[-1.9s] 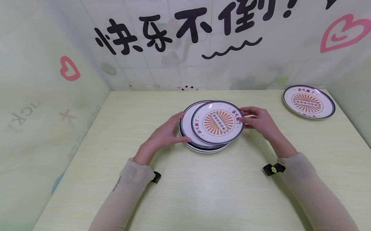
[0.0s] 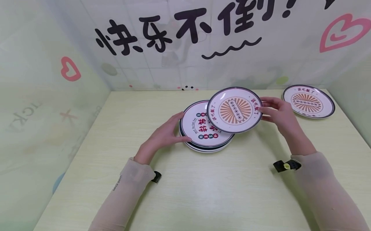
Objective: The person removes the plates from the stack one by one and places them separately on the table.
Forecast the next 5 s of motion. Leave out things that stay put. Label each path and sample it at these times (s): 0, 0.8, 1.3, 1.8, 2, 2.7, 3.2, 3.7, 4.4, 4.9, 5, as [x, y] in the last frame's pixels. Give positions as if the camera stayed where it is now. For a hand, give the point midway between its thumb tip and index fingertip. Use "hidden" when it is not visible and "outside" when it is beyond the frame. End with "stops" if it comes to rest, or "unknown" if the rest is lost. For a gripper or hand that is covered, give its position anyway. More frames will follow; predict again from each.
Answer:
small white plate with orange sunburst: [235, 110] [245, 105] [251, 103] [255, 102] [256, 102] [258, 102] [259, 102] [260, 102] stops
right hand: [253, 103] [263, 100] [270, 99] [274, 99] [275, 99] [276, 99] [277, 100] [277, 101] [277, 103] stops

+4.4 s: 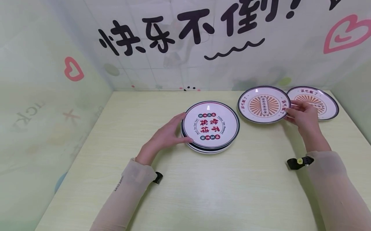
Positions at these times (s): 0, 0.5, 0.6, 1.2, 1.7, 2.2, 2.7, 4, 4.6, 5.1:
right hand: [280, 105] [279, 106] [279, 106] [278, 109] [281, 108] [283, 107] [281, 106] [271, 104] [265, 104] [258, 103]

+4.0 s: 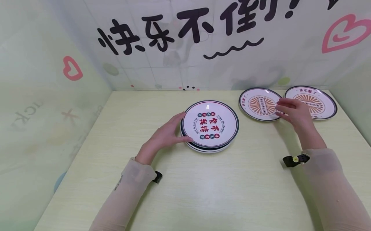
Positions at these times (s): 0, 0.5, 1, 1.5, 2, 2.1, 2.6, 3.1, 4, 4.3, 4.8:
right hand: [270, 103] [264, 103] [258, 102] [251, 104] [245, 105] [244, 106] [239, 110] [235, 111] [230, 113] stops

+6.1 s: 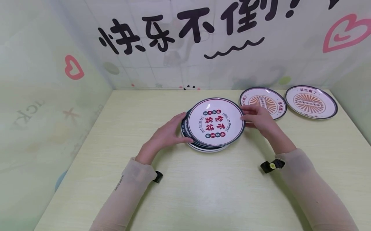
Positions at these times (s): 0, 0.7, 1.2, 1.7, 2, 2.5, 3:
large white plate with red Chinese characters: [216, 122] [224, 119] [232, 117] [239, 117] [243, 117] [251, 116] [261, 117]
right hand: [235, 112] [243, 110] [250, 109] [259, 109] [263, 109] [271, 109] [283, 111]

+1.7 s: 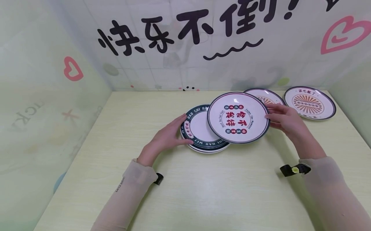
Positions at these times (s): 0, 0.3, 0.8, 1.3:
large white plate with red Chinese characters: [238, 117] [243, 118] [250, 117] [260, 118]
right hand: [258, 110] [262, 110] [270, 110] [282, 112]

